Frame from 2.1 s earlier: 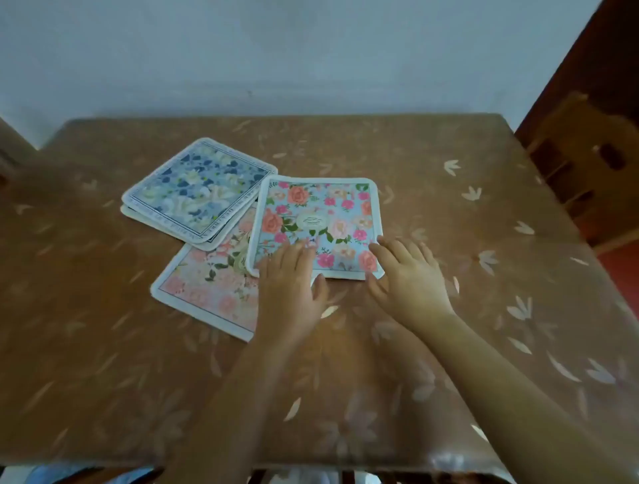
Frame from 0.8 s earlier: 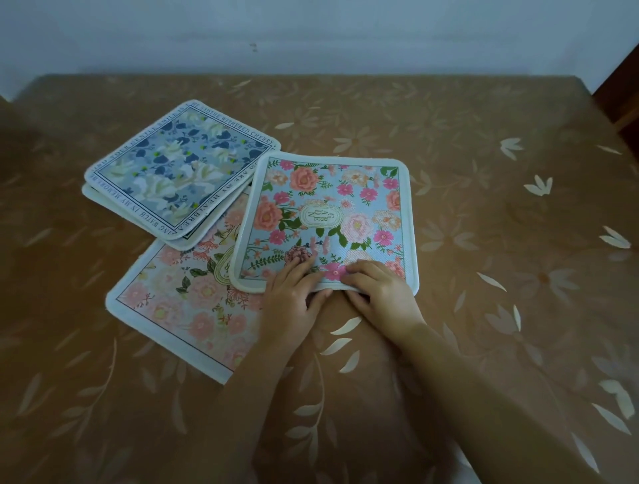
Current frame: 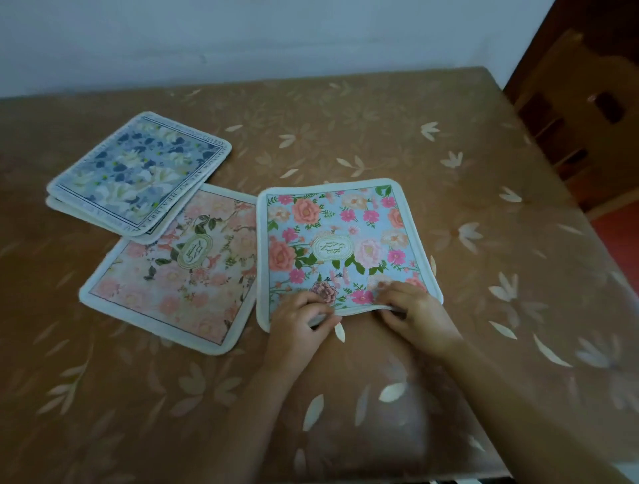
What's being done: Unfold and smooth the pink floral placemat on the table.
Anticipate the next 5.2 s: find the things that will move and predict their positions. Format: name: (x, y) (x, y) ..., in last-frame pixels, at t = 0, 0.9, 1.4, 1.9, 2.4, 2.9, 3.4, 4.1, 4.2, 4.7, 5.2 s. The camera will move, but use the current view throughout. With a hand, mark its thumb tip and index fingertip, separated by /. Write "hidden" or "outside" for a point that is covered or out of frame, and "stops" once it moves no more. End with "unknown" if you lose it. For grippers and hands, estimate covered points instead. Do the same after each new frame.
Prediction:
light blue placemat with bright pink roses: (337, 248) (419, 330) (420, 328) (417, 323) (401, 298) (399, 296) (401, 296) (440, 306) (440, 306) (430, 312) (424, 317)
left hand: (337, 319)/(329, 311) (391, 431)/(375, 377) (382, 430)/(374, 382) (393, 429)/(379, 387) (394, 425)/(388, 386) (381, 412)/(366, 360) (378, 404)/(376, 385) (409, 387)/(403, 378) (410, 385)/(404, 379) (394, 398)/(401, 401) (395, 423)/(379, 370)
right hand: (382, 310)/(376, 300) (477, 431)/(469, 389) (478, 429)/(463, 368) (477, 423)/(461, 368) (479, 354)/(478, 313) (397, 411)/(390, 385) (394, 398)/(391, 392) (493, 416)/(489, 392) (459, 420)/(458, 391) (459, 406)/(455, 399) (483, 428)/(475, 383)

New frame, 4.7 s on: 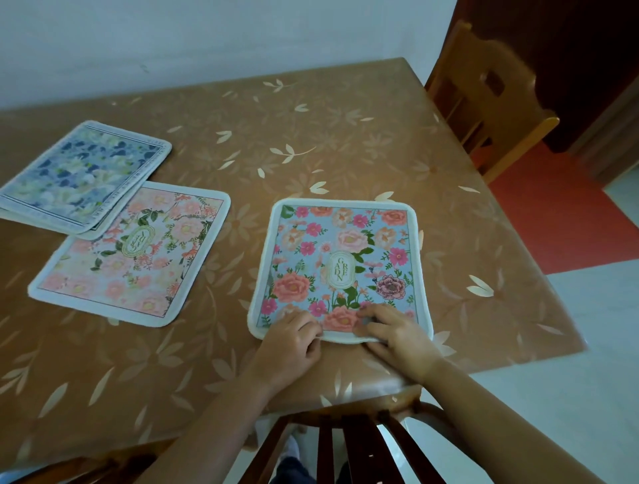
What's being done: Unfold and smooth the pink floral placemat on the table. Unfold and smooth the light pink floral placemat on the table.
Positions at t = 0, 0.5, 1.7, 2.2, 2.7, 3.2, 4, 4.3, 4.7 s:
left hand: (311, 339)/(314, 339) (316, 361)/(303, 321) (317, 355)/(308, 318) (185, 366)/(184, 343) outside (26, 361)/(29, 334) (58, 327)/(64, 297) (64, 328)/(72, 299) (74, 316)/(78, 295)
right hand: (365, 338)/(361, 332) (388, 355)/(383, 321) (376, 347)/(374, 305) (273, 354)/(262, 334) (69, 390)/(69, 361) (86, 322)/(102, 298) (95, 326)/(108, 307) (106, 319)/(118, 298) (114, 308)/(111, 302)

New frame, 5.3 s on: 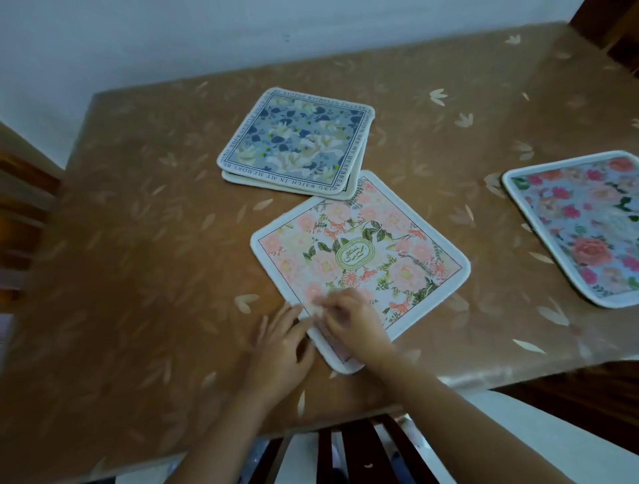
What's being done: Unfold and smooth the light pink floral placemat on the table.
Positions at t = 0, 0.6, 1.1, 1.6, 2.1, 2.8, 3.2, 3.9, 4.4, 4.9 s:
light pink floral placemat: (355, 254) (354, 254) (328, 259) (328, 259) (354, 285) (355, 296) (354, 293) (330, 296) (329, 289) (329, 284)
left hand: (312, 337)/(313, 316) (385, 344)/(378, 307) (315, 358)/(316, 338) (337, 336)/(343, 328) (307, 356)/(308, 347) (321, 391)/(311, 353) (361, 422)/(326, 349) (300, 408)/(283, 339) (304, 393)/(284, 338) (299, 386)/(298, 351)
right hand: (323, 314)/(320, 304) (420, 294)/(420, 259) (373, 354)/(379, 321) (386, 337)/(380, 317) (368, 383)/(373, 384) (327, 379)/(331, 357) (422, 338)/(427, 298) (399, 385)/(400, 337) (401, 374)/(397, 337) (400, 366)/(395, 337)

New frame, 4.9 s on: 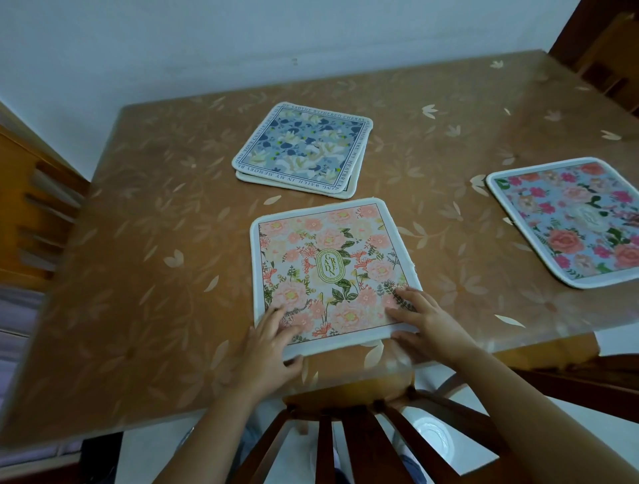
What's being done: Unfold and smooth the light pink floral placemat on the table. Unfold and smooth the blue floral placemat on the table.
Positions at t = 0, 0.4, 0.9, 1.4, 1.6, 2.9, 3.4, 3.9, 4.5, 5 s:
left hand: (303, 353)/(302, 323) (307, 351)/(303, 322) (302, 348)/(300, 322) (304, 346)/(301, 319) (292, 341)/(287, 316) outside outside outside outside (33, 166)/(53, 144)
right hand: (394, 336)/(390, 311) (396, 332)/(388, 314) (388, 338)/(387, 312) (384, 335)/(385, 311) (383, 323)/(381, 303) outside outside outside outside (39, 183)/(58, 164)

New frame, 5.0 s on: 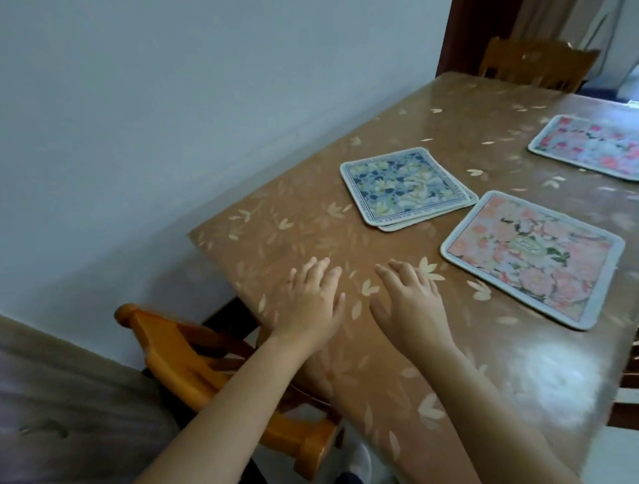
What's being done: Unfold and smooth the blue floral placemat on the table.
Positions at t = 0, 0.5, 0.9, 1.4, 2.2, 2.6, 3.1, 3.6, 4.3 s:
blue floral placemat with lettered border: (402, 185) (402, 185) (402, 185) (400, 186) (366, 220) (367, 224) (367, 220) (364, 244) (350, 272)
left hand: (342, 288)/(337, 259) (353, 245)/(354, 227) (368, 232)/(372, 217) (366, 221)/(372, 216) (320, 268)/(326, 255) (331, 258)/(336, 245) (331, 250)/(337, 245) (307, 274)/(314, 268) (287, 295)/(300, 269)
right hand: (375, 296)/(379, 267) (376, 257)/(382, 235) (386, 241)/(392, 227) (380, 231)/(386, 218) (360, 261)/(361, 259) (366, 266)/(374, 254) (373, 259)/(372, 254) (350, 285)/(352, 285) (329, 333)/(346, 310)

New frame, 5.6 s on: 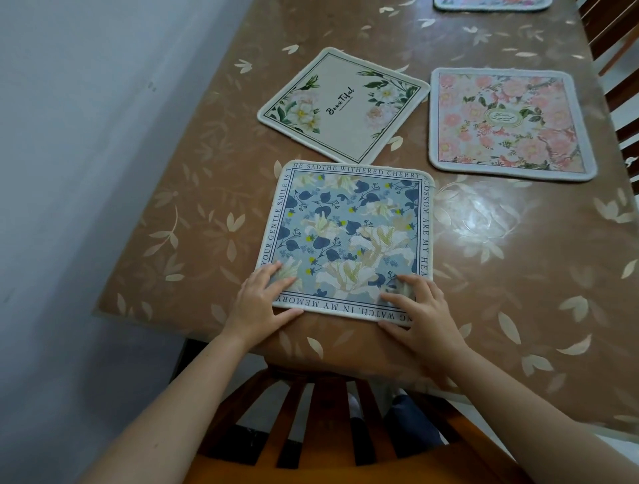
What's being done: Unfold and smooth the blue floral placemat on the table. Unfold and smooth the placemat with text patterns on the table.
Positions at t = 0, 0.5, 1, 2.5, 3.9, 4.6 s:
blue floral placemat with lettered border: (349, 237) (344, 233) (346, 233) (339, 226) (333, 233) (369, 241)
left hand: (298, 308)/(292, 273) (292, 305)/(289, 272) (299, 304)/(297, 263) (287, 301)/(285, 278) (271, 307)/(275, 293) (500, 320)/(491, 271)
right hand: (381, 325)/(384, 297) (374, 320)/(381, 294) (371, 324)/(380, 298) (358, 316)/(356, 295) (357, 319)/(353, 304) (535, 334)/(544, 294)

